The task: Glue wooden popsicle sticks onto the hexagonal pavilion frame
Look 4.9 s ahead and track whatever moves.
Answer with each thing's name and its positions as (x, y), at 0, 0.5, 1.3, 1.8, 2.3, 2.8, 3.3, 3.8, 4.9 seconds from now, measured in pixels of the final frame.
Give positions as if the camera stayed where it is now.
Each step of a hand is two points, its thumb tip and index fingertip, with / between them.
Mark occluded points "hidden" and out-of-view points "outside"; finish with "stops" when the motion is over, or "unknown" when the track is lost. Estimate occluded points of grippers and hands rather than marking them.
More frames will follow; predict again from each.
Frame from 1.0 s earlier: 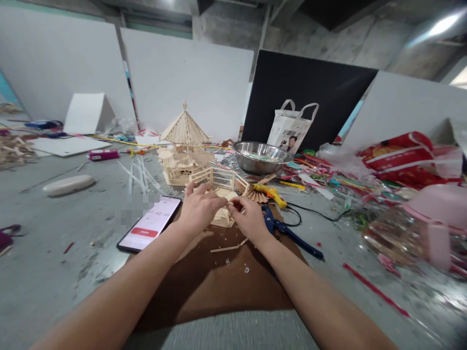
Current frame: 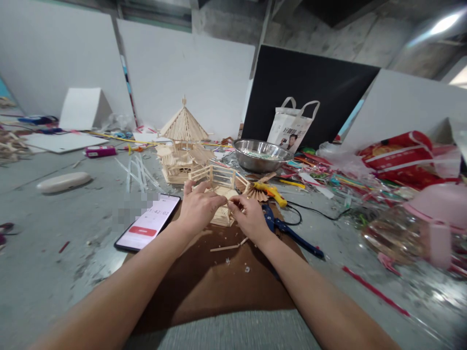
left hand: (222, 200)/(226, 202) (223, 201)/(225, 203) (216, 229)/(214, 231) (209, 223)/(203, 227) (190, 223)/(197, 222) (181, 217)/(191, 215) (176, 193)/(173, 201) (179, 205)/(179, 207) (197, 216)/(192, 221)
right hand: (230, 203)/(226, 204) (227, 208)/(227, 201) (249, 192)/(247, 181) (249, 198)/(247, 188) (248, 209)/(247, 195) (248, 212)/(246, 202) (267, 196)/(262, 197) (275, 198)/(269, 206) (263, 181)/(260, 182)

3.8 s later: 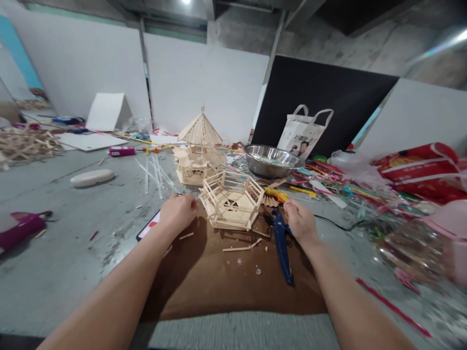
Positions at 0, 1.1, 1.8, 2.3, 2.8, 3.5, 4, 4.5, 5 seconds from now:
wooden chopstick: hidden hidden hidden hidden (274, 155) (271, 224) (275, 227) (279, 227) (319, 211)
wooden chopstick: hidden hidden hidden hidden (274, 156) (272, 226) (276, 229) (280, 229) (319, 214)
clear and red chopstick wrapper: hidden hidden hidden hidden (276, 156) (266, 227) (266, 233) (262, 237) (242, 256)
left hand: (194, 205)/(194, 207) (212, 216)/(206, 221) (213, 231)/(207, 234) (213, 235)/(210, 234) (221, 208)/(222, 213) (252, 240)/(248, 252) (254, 243)/(253, 252) (251, 243)/(245, 252) (234, 242)/(221, 249)
right hand: (288, 204)/(281, 211) (274, 186)/(270, 188) (242, 176)/(242, 176) (248, 174)/(247, 174) (298, 167)/(298, 162) (286, 212)/(278, 214) (257, 236)/(252, 236) (314, 204)/(299, 211) (364, 202)/(347, 211)

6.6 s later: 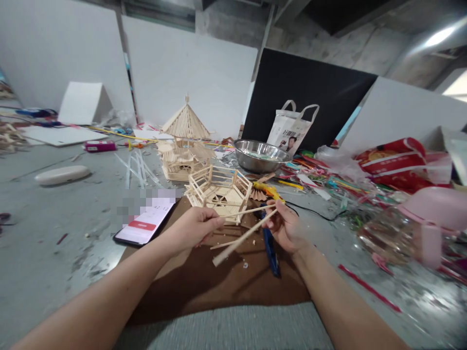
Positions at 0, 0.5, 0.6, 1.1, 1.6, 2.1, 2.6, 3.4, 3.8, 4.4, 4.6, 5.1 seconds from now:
wooden chopstick: (244, 212) (241, 204) (241, 205) (242, 198) (243, 199) (244, 201) (244, 198) (245, 200) (248, 200) (252, 200) (253, 200) (248, 200)
wooden chopstick: (247, 235) (287, 268) (286, 263) (288, 253) stops
left hand: (227, 219)/(218, 232) (216, 201)/(214, 211) (216, 202)/(215, 211) (200, 198)/(199, 198) (205, 202)/(209, 193) (209, 195)/(211, 187) (215, 196)/(224, 189) (219, 188)/(224, 190) (233, 197)/(235, 196) (240, 199)/(237, 203) (240, 200)/(238, 203) (222, 179)/(226, 180)

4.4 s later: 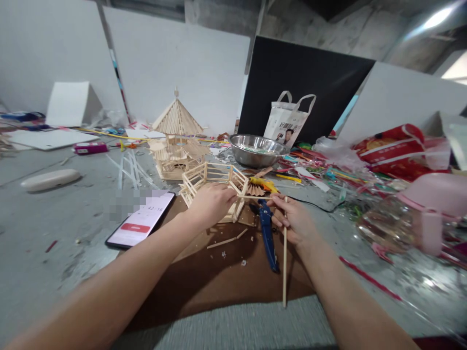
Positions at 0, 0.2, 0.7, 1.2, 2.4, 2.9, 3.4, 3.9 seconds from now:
wooden chopstick: (248, 196) (249, 196) (244, 196) (250, 197) (254, 198) (255, 198) (266, 180) (249, 188)
wooden chopstick: (285, 252) (285, 252) (285, 251) (286, 252) (287, 251) (287, 251) (320, 228) hidden
left hand: (236, 196)/(233, 200) (236, 196)/(234, 200) (216, 175)/(221, 177) (226, 188)/(231, 187) (235, 195)/(234, 199) (235, 195)/(233, 199) (238, 188)/(235, 191) (225, 202)/(223, 210)
right hand: (273, 196)/(273, 198) (273, 196)/(273, 198) (272, 197)/(272, 198) (272, 196)/(272, 197) (272, 197)/(272, 197) (272, 197)/(272, 198) (348, 172)/(329, 184) (281, 186)/(278, 190)

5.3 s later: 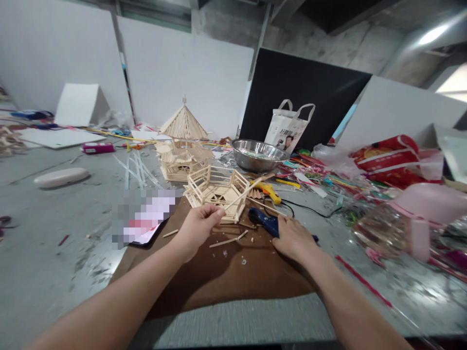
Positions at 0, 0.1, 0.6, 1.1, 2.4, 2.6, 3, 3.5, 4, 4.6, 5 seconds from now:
blue cutting pliers: (270, 224) (271, 219) (264, 224) (258, 232) (257, 232) (257, 231) (257, 229) (260, 231) (258, 229) (260, 233) (257, 228)
wooden chopstick: (242, 197) (245, 199) (256, 200) (268, 222) (267, 220) (267, 218) (266, 215) (267, 216) (264, 212) (266, 217) (263, 212)
left hand: (226, 211)/(223, 218) (226, 212)/(224, 219) (231, 215)/(230, 223) (240, 230)/(240, 237) (235, 231)/(236, 238) (235, 230)/(234, 240) (236, 229)/(242, 233) (242, 232)/(252, 234) (238, 229)/(246, 230) (243, 233)/(248, 244) (236, 228)/(242, 229)
right hand: (276, 237)/(277, 220) (277, 230)/(279, 217) (260, 232)/(260, 210) (250, 243)/(252, 223) (246, 245)/(251, 229) (245, 246)/(250, 229) (259, 246)/(250, 224) (256, 247)/(250, 229) (262, 248)/(250, 225) (259, 251)/(250, 230) (260, 246)/(251, 226)

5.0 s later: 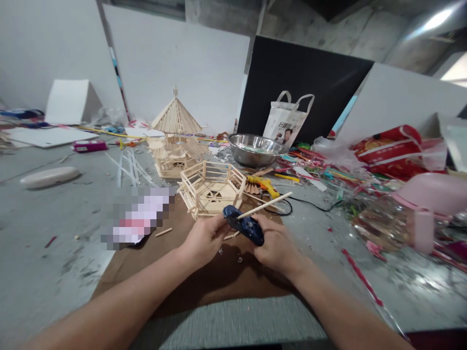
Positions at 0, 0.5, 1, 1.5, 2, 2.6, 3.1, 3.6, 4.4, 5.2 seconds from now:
blue cutting pliers: (247, 226) (247, 231) (248, 230) (248, 230) (248, 235) (248, 228) (249, 234) (248, 229) (249, 229) (269, 217)
wooden chopstick: (259, 208) (260, 212) (261, 211) (261, 212) (262, 220) (262, 212) (263, 218) (262, 212) (262, 212) (252, 209)
left hand: (231, 225)/(237, 226) (236, 231)/(235, 245) (236, 228)/(241, 236) (237, 230)/(243, 235) (237, 236)/(228, 249) (234, 227)/(239, 234) (239, 232)/(230, 247) (236, 229)/(242, 234) (241, 229)/(245, 241) (230, 223)/(225, 237)
right hand: (257, 243)/(247, 222) (249, 244)/(244, 225) (255, 246)/(246, 227) (257, 246)/(246, 222) (243, 248)/(246, 230) (257, 245)/(246, 222) (248, 248)/(245, 228) (254, 244)/(246, 225) (257, 246)/(246, 225) (264, 226)/(273, 214)

